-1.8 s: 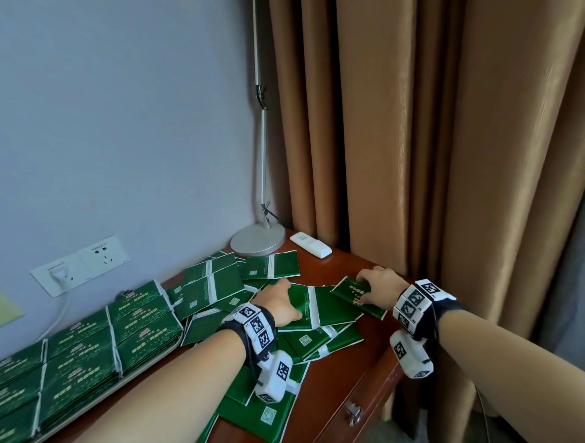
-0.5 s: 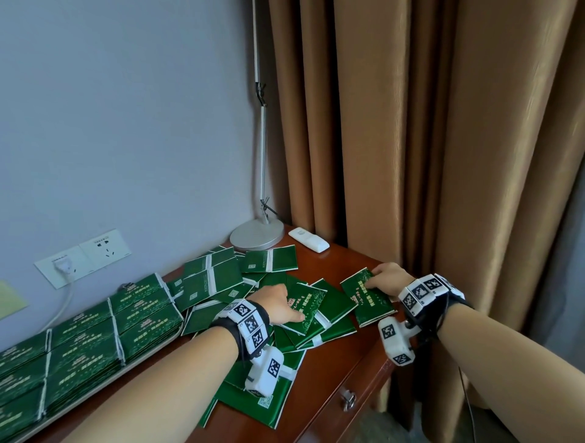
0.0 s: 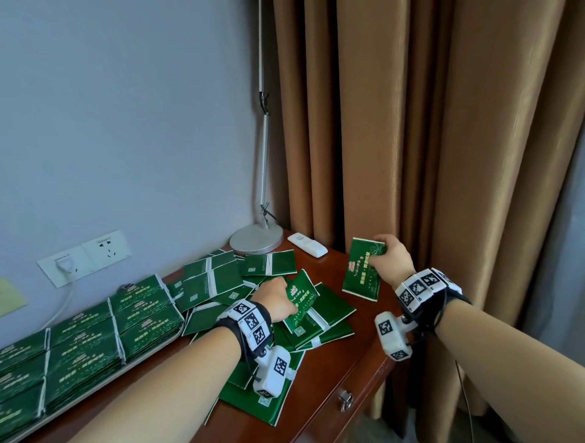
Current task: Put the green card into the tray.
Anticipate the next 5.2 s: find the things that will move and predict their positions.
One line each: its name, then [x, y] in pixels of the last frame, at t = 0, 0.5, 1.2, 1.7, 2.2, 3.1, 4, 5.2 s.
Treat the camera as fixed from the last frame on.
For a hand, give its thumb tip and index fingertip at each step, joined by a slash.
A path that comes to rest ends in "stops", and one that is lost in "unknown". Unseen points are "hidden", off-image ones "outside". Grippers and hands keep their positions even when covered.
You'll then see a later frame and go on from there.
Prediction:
green card: [364, 269] [294, 259] [75, 332] [24, 370] [15, 384] outside outside outside
green card: [300, 297] [243, 288] [5, 370] outside outside outside outside outside
left hand: [295, 311]/[288, 297] [238, 291]/[226, 274] outside outside outside outside outside [249, 320]/[254, 310]
right hand: [372, 260]/[374, 240] [304, 255]/[304, 242] [101, 311]/[97, 291] [45, 343]/[39, 330] [45, 354]/[39, 346] [0, 407]/[2, 389] [22, 374]/[24, 361] [324, 306]/[328, 284]

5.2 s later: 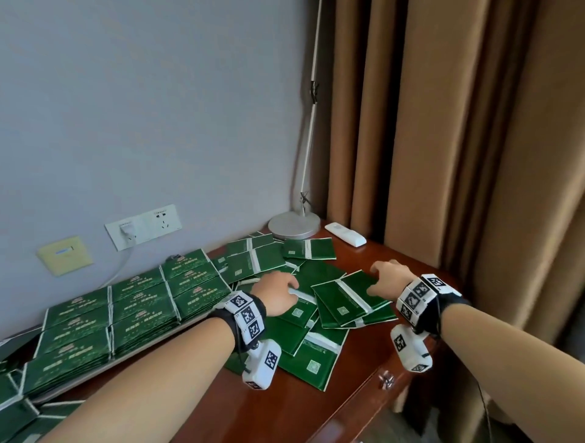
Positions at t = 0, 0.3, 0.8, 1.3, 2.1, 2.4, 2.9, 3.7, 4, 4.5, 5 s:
green card: [350, 296] [346, 296] [371, 272] [361, 292] [383, 290] [383, 292] [385, 292] [388, 289] [370, 271] [266, 265] [188, 270]
green card: hidden hidden [345, 309] [345, 309] [349, 305] [349, 303] [337, 275] [349, 302] [335, 287] [207, 291] [80, 315]
left hand: [295, 296]/[298, 287] [297, 293]/[300, 284] [315, 294]/[316, 283] [329, 302]/[317, 284] [344, 309]/[322, 279] [333, 309]/[331, 281] [332, 274]/[343, 254] [341, 307]/[333, 285] [325, 284]/[323, 268] [199, 276]/[195, 265] [58, 306]/[65, 298]
right hand: [367, 290]/[370, 270] [360, 294]/[370, 273] [383, 273]/[373, 264] [362, 298]/[366, 277] [384, 294]/[390, 286] [384, 296]/[391, 286] [392, 297]/[389, 286] [393, 295]/[386, 278] [378, 274]/[369, 255] [274, 262]/[267, 249] [196, 269]/[194, 253]

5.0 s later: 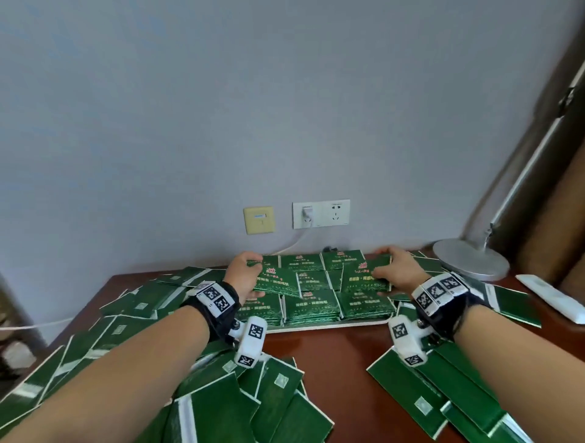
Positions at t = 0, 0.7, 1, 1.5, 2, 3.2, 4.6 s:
green card: [366, 274] [352, 273] [352, 275] [349, 279] [356, 278] stops
green card: [276, 279] [259, 280] [260, 282] [262, 281] [267, 288] stops
green card: hidden hidden hidden hidden hidden [510, 353] [538, 374]
left hand: [260, 264]/[266, 259] [258, 278]/[249, 265] [258, 284]/[248, 270] [264, 287]/[256, 278] [282, 280]/[276, 270] [450, 352]/[453, 334] [434, 329]/[434, 327]
right hand: [373, 275]/[374, 258] [366, 272]/[369, 254] [366, 274]/[366, 258] [356, 280]/[357, 267] [377, 275]/[378, 258] [545, 383]/[541, 352] [535, 373]/[537, 367]

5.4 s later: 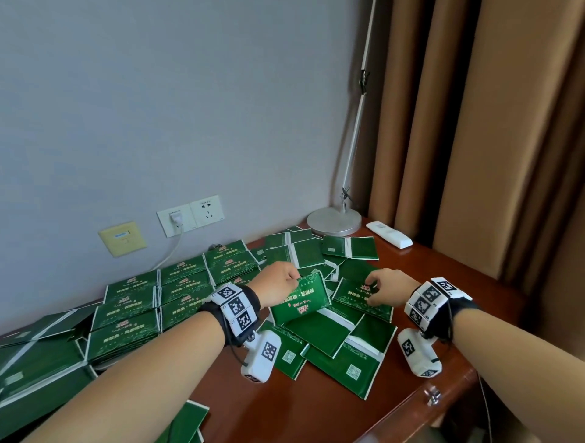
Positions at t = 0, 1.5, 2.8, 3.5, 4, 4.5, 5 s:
green card: [364, 298] [372, 291] [229, 244] [225, 246] [222, 249] stops
green card: [302, 298] [310, 291] [155, 273] [181, 263] stops
left hand: [295, 278]/[298, 281] [305, 288]/[308, 273] [144, 280]/[146, 268] [167, 267]/[165, 259] [174, 271]/[166, 264] [180, 272]/[181, 266] [181, 274]/[185, 264]
right hand: [366, 298]/[365, 280] [378, 294]/[373, 264] [244, 238]/[242, 222] [236, 239]/[238, 229] [235, 248]/[236, 240] stops

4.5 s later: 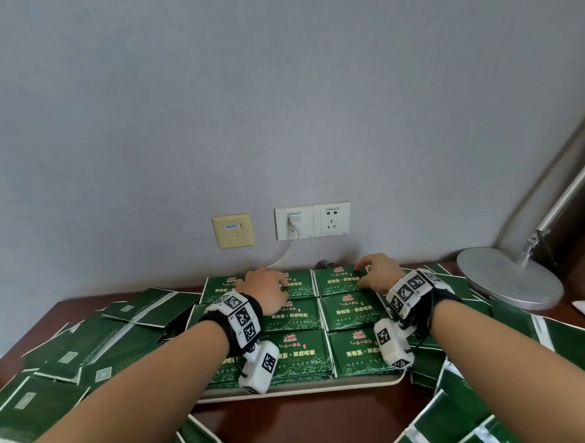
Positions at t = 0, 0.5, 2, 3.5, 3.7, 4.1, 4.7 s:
green card: hidden hidden [470, 439] outside outside [453, 430] outside
left hand: [286, 292]/[288, 283] [288, 296]/[292, 282] [453, 427]/[458, 396] outside/[456, 390] outside/[453, 385] [422, 405]/[438, 369] outside
right hand: [358, 285]/[355, 270] [360, 282]/[357, 267] outside outside outside outside outside

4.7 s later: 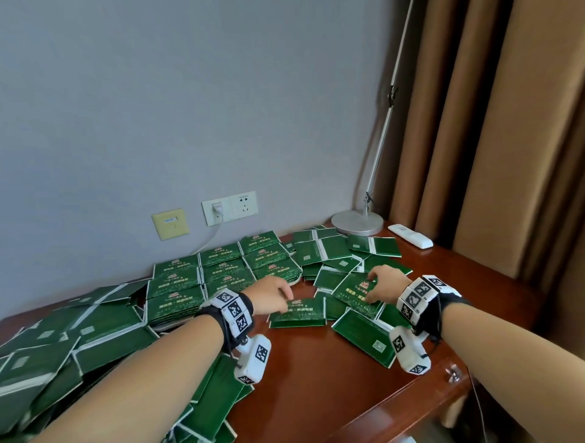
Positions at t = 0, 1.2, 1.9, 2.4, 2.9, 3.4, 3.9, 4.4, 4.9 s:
green card: [359, 294] [342, 271] [250, 245] [224, 249] [228, 260] [223, 266] stops
green card: [298, 312] [291, 306] [187, 274] [163, 262] [173, 262] [178, 264] stops
left hand: [281, 306]/[292, 300] [279, 304]/[289, 287] [176, 272]/[174, 261] [154, 271]/[154, 258] [159, 269]/[161, 255] [165, 273]/[165, 261] [171, 271]/[168, 261] [169, 263]/[170, 254] [210, 255]/[212, 246]
right hand: [366, 300]/[368, 280] [356, 267]/[348, 252] [263, 238]/[258, 220] [234, 241]/[230, 233] [239, 254]/[235, 246] [234, 261]/[229, 253] [232, 264]/[230, 256] [235, 253]/[233, 247] [270, 244]/[269, 234]

